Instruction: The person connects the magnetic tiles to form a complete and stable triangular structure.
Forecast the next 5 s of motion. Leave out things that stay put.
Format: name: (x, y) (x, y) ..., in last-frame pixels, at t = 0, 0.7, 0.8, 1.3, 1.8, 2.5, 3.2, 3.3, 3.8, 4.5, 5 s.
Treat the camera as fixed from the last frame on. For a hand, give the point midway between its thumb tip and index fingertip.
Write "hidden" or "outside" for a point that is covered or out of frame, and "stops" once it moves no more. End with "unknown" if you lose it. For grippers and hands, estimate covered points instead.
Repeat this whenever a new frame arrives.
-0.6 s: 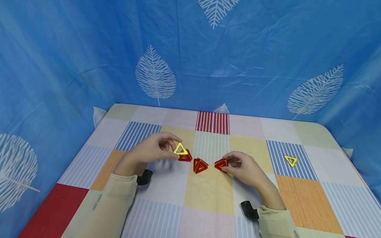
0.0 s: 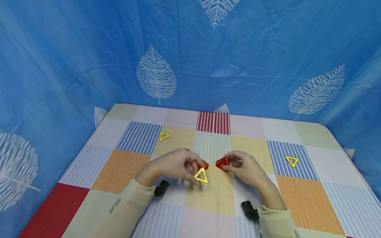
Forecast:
yellow and red triangular magnetic tile: (202, 176) (208, 188) (208, 190) stops
left hand: (202, 177) (209, 190) (209, 193) stops
right hand: (226, 163) (226, 162) (226, 163) (227, 160) (241, 160) (275, 154) (294, 158) (295, 158) (292, 159) (291, 160) (293, 162)

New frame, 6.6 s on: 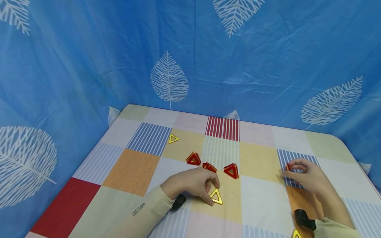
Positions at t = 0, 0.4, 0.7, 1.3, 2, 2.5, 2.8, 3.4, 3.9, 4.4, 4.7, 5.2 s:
yellow and red triangular magnetic tile: (289, 168) (282, 167) (274, 167) (258, 175) (242, 190) (231, 193) (227, 193) (222, 193) stops
left hand: (217, 198) (217, 198) (217, 197) (217, 197) (217, 196) (217, 196) (217, 195) (217, 196) (213, 192) (194, 161) (185, 147) (170, 135)
right hand: (287, 169) (278, 168) (270, 168) (255, 177) (242, 193) (229, 197) (226, 198) (222, 197) stops

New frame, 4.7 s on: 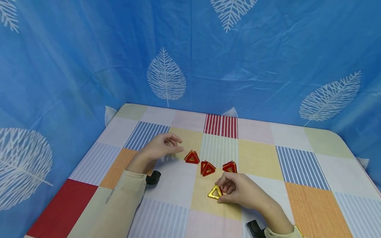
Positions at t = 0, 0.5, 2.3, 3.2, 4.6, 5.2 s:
yellow and red triangular magnetic tile: (171, 137) (171, 137) (178, 140) (181, 142) (213, 189) (214, 190)
left hand: (183, 146) (168, 134) (178, 144) (185, 144) (216, 195) (217, 195)

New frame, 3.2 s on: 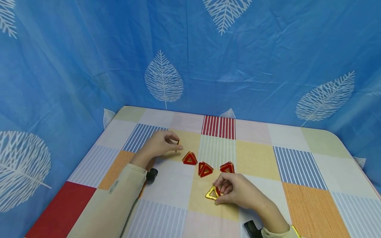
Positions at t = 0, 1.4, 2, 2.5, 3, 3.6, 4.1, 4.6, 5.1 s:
yellow and red triangular magnetic tile: (178, 143) (209, 189) (210, 190) (211, 189) (211, 191) (211, 196) stops
left hand: (182, 145) (213, 195) (214, 195) (216, 194) (214, 196) (216, 200) stops
right hand: (217, 197) (218, 196) (218, 196) (217, 196) (219, 196) (232, 191) (265, 198) (289, 223) (295, 235)

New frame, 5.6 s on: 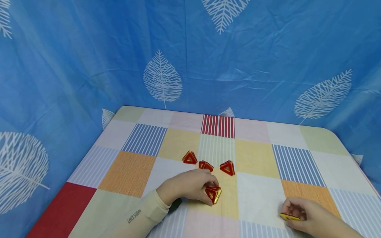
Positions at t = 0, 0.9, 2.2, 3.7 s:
yellow and red triangular magnetic tile: (289, 216) (268, 204) (233, 191) hidden
right hand: (288, 222) (274, 210) (232, 194) unknown

